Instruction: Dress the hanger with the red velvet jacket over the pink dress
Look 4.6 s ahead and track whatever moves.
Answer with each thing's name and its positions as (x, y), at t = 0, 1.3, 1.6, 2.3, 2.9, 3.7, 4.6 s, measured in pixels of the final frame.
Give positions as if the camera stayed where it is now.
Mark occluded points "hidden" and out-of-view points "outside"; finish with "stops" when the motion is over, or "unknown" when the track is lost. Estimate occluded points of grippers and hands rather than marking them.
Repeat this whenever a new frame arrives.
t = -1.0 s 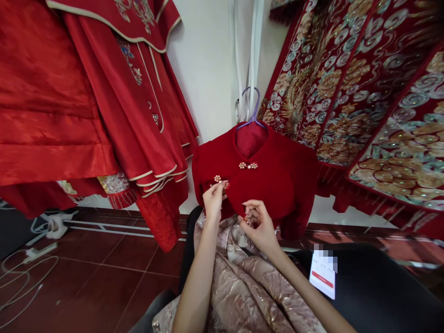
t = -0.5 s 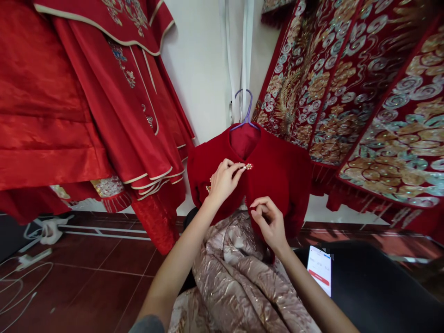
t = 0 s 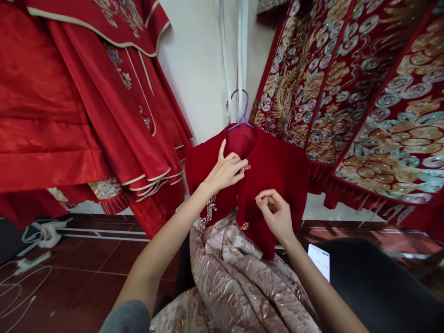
red velvet jacket: (248, 180) hidden (276, 227) (197, 217) stops
pink brocade dress: (237, 268) (237, 268) (237, 268) (243, 253) (243, 258) (251, 263) (251, 262)

